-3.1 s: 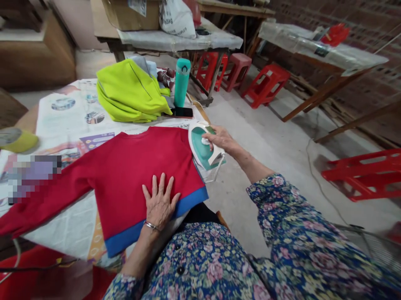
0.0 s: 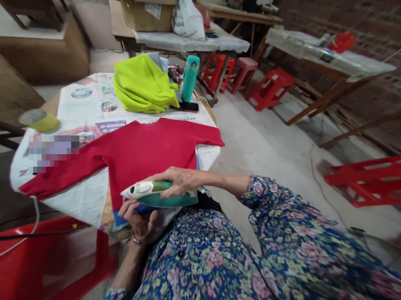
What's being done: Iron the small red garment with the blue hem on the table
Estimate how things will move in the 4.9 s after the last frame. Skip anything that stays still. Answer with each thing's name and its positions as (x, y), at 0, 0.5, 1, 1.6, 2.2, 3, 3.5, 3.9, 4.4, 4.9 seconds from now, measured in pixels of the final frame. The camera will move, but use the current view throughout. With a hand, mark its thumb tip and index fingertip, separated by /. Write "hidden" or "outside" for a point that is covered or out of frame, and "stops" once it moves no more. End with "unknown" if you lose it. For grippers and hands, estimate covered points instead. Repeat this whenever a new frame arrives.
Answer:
teal and white iron: (160, 193) (212, 164) (201, 144) (205, 149) (147, 155) (148, 163) (152, 174) (153, 171) (166, 151) (161, 137)
left hand: (152, 209)/(139, 204) (161, 194)/(152, 187) (186, 191)/(202, 182) (194, 193)/(195, 184) (148, 192)/(145, 185) (146, 150)/(143, 152) (156, 158)/(148, 169) (157, 156)/(149, 164) (174, 136)/(164, 142) (168, 124)/(164, 127)
right hand: (160, 199)/(142, 188) (207, 158)/(200, 147) (195, 136)/(194, 133) (199, 144)/(192, 134) (126, 149)/(133, 145) (164, 152)/(162, 141) (159, 160)/(160, 141) (175, 186)/(164, 157) (169, 180)/(173, 150) (169, 181)/(173, 151)

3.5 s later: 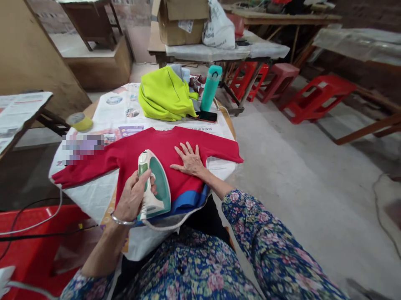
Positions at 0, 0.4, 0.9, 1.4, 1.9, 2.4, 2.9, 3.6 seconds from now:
teal and white iron: (154, 183) (155, 180) (172, 161) (172, 145) (136, 154) (151, 174) (135, 159) (129, 207)
left hand: (159, 168)/(151, 176) (161, 165)/(153, 172) (183, 146)/(172, 151) (181, 133)/(175, 135) (136, 137)/(133, 140) (155, 157)/(145, 168) (133, 141)/(129, 146) (131, 191)/(123, 205)
right hand: (169, 166)/(173, 147) (180, 197)/(174, 164) (175, 188)/(185, 158) (175, 190)/(184, 159) (176, 188)/(186, 159) stops

